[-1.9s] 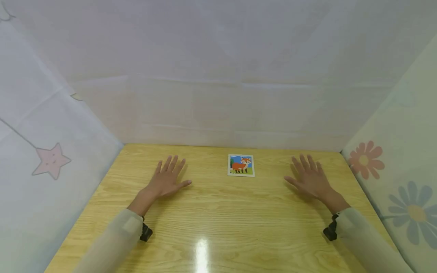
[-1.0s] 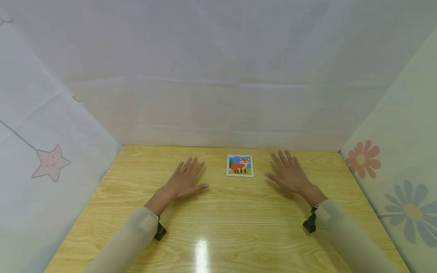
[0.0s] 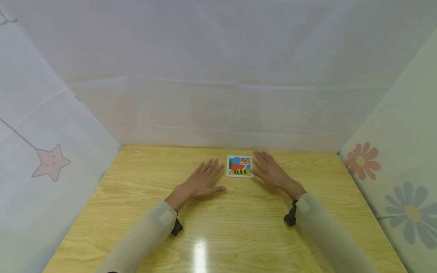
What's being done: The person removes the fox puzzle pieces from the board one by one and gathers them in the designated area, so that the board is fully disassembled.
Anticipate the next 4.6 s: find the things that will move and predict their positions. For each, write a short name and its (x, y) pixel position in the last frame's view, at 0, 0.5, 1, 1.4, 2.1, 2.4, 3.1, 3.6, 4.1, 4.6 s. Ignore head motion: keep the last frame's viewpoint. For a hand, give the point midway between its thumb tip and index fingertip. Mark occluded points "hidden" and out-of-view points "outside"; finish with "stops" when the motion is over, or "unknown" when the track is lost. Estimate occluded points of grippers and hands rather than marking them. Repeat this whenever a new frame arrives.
left hand: (219, 176) (227, 180) (230, 181) unknown
right hand: (247, 161) (241, 160) (237, 158) (234, 158) (229, 158) stops

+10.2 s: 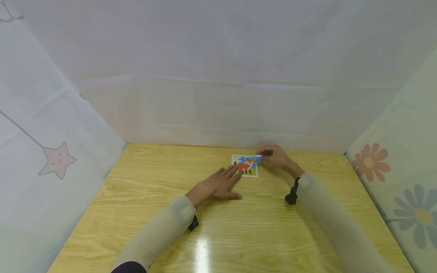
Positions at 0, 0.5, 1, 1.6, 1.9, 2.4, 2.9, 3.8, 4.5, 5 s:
blue sky and treetop corner puzzle piece: (258, 159) (270, 161) (276, 163) (277, 163) (276, 164) (277, 165) (277, 165) hidden hidden hidden
right hand: (252, 157) (263, 160) (270, 161) (272, 162) (272, 162) (272, 162) (270, 161) (249, 158) (240, 158) (238, 160)

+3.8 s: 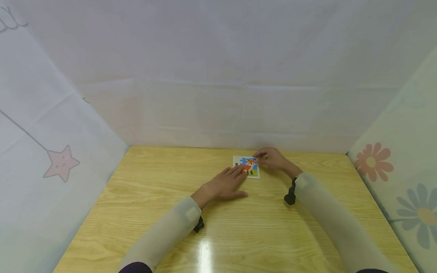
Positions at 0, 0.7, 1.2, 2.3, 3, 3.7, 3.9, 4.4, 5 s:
blue sky edge puzzle piece: (244, 161) (244, 161) (245, 161) (245, 161) (245, 161) (246, 160) (246, 160) (248, 158) (253, 158)
right hand: (250, 159) (242, 159) (240, 161) (239, 160) (241, 159) (241, 158) (242, 158) (243, 156) (249, 157)

